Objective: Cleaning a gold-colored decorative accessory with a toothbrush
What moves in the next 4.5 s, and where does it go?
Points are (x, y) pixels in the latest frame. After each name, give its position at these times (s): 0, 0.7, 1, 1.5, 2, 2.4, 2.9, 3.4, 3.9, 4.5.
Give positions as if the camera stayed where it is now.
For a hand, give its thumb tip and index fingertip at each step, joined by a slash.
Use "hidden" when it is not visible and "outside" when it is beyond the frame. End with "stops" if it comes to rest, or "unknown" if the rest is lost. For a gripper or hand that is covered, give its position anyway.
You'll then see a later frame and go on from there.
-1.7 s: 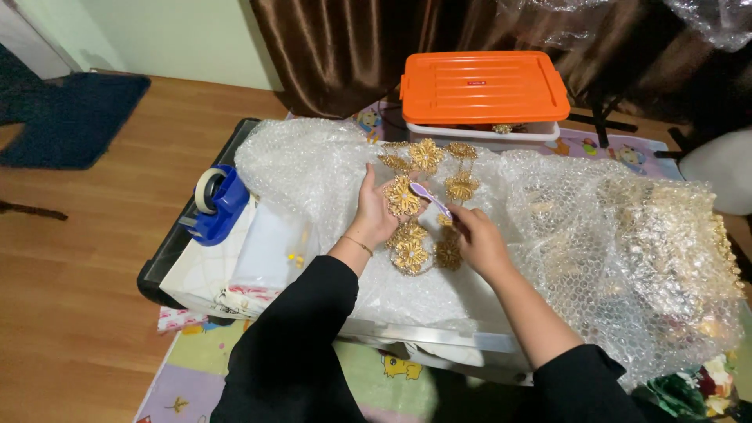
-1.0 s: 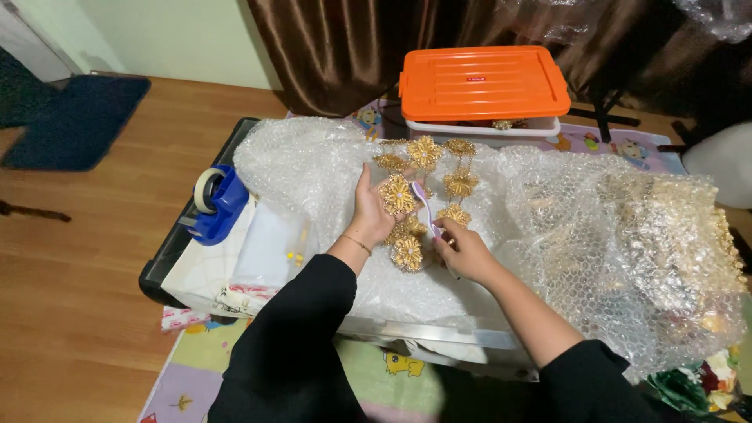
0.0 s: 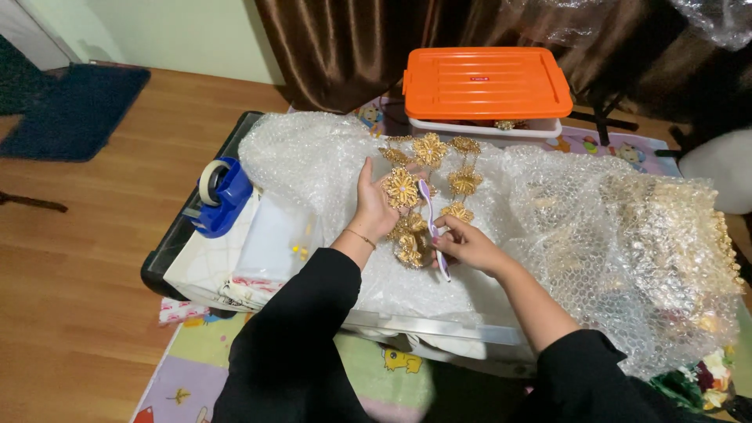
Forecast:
purple and white toothbrush: (434, 230) (437, 221) (433, 233) (431, 228) (451, 179) (450, 140) (431, 190) (434, 190) (434, 196) (438, 199)
left hand: (364, 155)/(412, 162) (372, 157)/(415, 170) (366, 152)/(412, 162) (358, 147)/(410, 157) (367, 150)/(408, 162) (362, 150)/(410, 158) (370, 137)/(409, 159) (370, 147)/(418, 160) (364, 141)/(405, 156) (359, 151)/(409, 153)
right hand: (436, 240)/(431, 229) (438, 228)/(432, 223) (435, 241)/(430, 243) (430, 237)/(428, 249) (461, 191)/(460, 196) (460, 153)/(459, 166) (442, 193)/(457, 202) (445, 192)/(461, 207) (446, 199)/(456, 209) (450, 200)/(465, 213)

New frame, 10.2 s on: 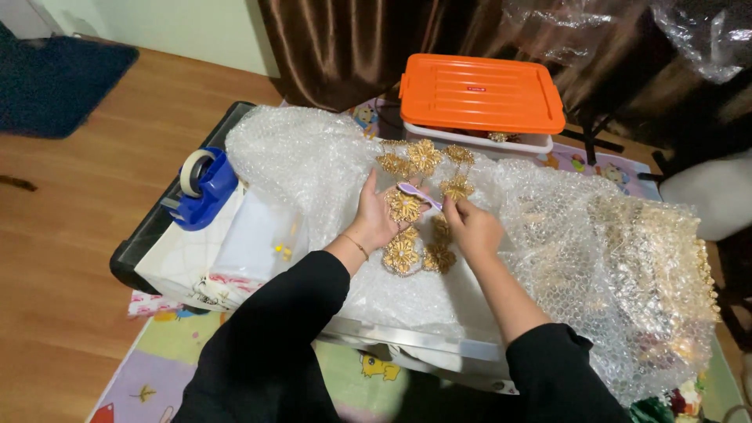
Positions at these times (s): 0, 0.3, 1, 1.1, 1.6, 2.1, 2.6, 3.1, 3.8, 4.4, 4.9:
purple and white toothbrush: (432, 202) (431, 203) (437, 204) (431, 207) (436, 211) (428, 220) (425, 221) (435, 223) (439, 202) (437, 210) (435, 209)
left hand: (368, 167)/(415, 178) (365, 162)/(414, 181) (361, 163)/(410, 179) (360, 163)/(408, 179) (359, 168)/(409, 173) (364, 168)/(411, 176) (361, 167)/(407, 174) (365, 169)/(410, 182) (358, 170)/(402, 170) (365, 173)/(403, 180) (367, 178)/(406, 180)
right hand: (445, 200)/(458, 222) (444, 201)/(458, 225) (449, 202)/(459, 224) (444, 205)/(454, 226) (451, 207)/(465, 228) (442, 214)/(457, 231) (440, 217)/(455, 232) (450, 219)/(465, 231) (454, 206)/(456, 229) (451, 215)/(448, 238) (448, 212)/(445, 236)

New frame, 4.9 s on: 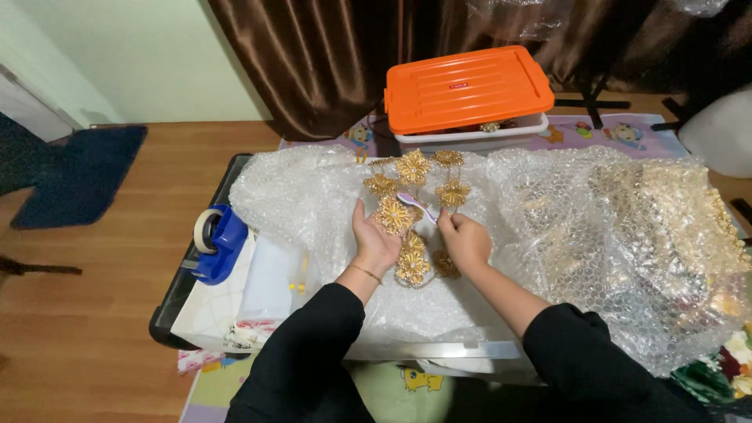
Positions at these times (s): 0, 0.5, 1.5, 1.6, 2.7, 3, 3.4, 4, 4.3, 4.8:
purple and white toothbrush: (428, 213) (433, 205) (421, 215) (416, 222) (411, 255) (412, 258) (419, 261) (439, 240) (436, 237) (429, 235)
left hand: (354, 199)/(393, 192) (354, 193)/(397, 195) (350, 189)/(407, 197) (348, 189)/(403, 194) (351, 182)/(386, 192) (357, 192)/(392, 194) (349, 183)/(385, 192) (342, 185)/(386, 186) (347, 189)/(397, 185) (351, 191)/(398, 186)
right hand: (441, 214)/(445, 236) (446, 204)/(458, 226) (434, 211)/(454, 232) (432, 218)/(447, 239) (414, 256)/(413, 275) (415, 257)/(415, 279) (424, 261)/(426, 279) (446, 243)/(449, 255) (445, 236)/(445, 250) (437, 236)/(442, 251)

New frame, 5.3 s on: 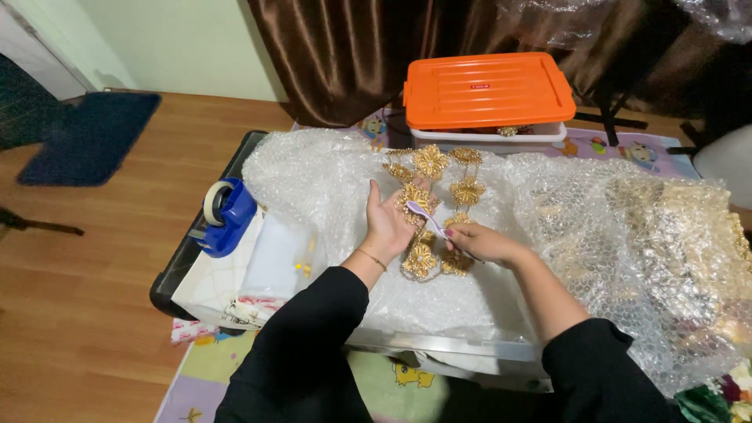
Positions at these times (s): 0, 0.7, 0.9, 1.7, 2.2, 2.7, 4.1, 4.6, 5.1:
purple and white toothbrush: (442, 231) (436, 237) (431, 247) (446, 231) (437, 244) (433, 243) (427, 229) (437, 223) (432, 219)
right hand: (447, 231)/(448, 250) (439, 232)/(439, 250) (435, 243)/(438, 262) (452, 227)/(452, 245) (437, 244)/(438, 262) (435, 241)/(433, 256) (426, 238)/(424, 249) (441, 224)/(436, 231) (438, 225)/(437, 234)

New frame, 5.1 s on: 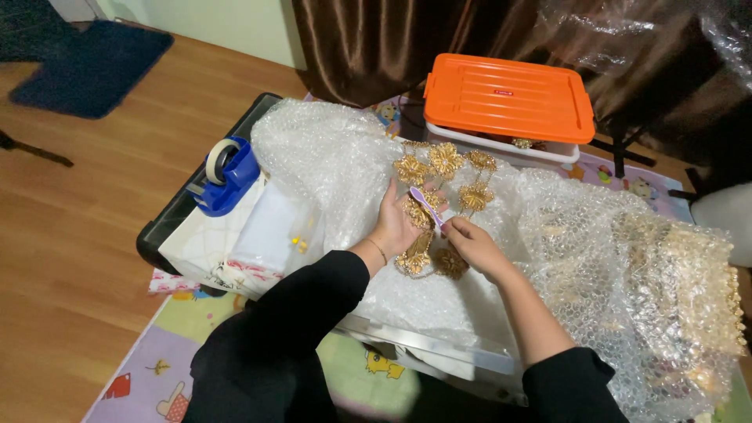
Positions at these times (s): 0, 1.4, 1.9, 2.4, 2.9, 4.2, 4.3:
purple and white toothbrush: (439, 221) (441, 212) (443, 222) (445, 223) (455, 217) (454, 231) (461, 220)
left hand: (390, 175)/(432, 182) (377, 158)/(418, 176) (374, 155)/(417, 175) (375, 154)/(415, 171) (380, 152)/(412, 172) stops
right hand: (445, 228)/(442, 237) (447, 223)/(450, 224) (448, 232)/(453, 232) (451, 233)/(455, 234) (462, 231)/(468, 232) (463, 242)/(468, 243) (471, 234)/(475, 237)

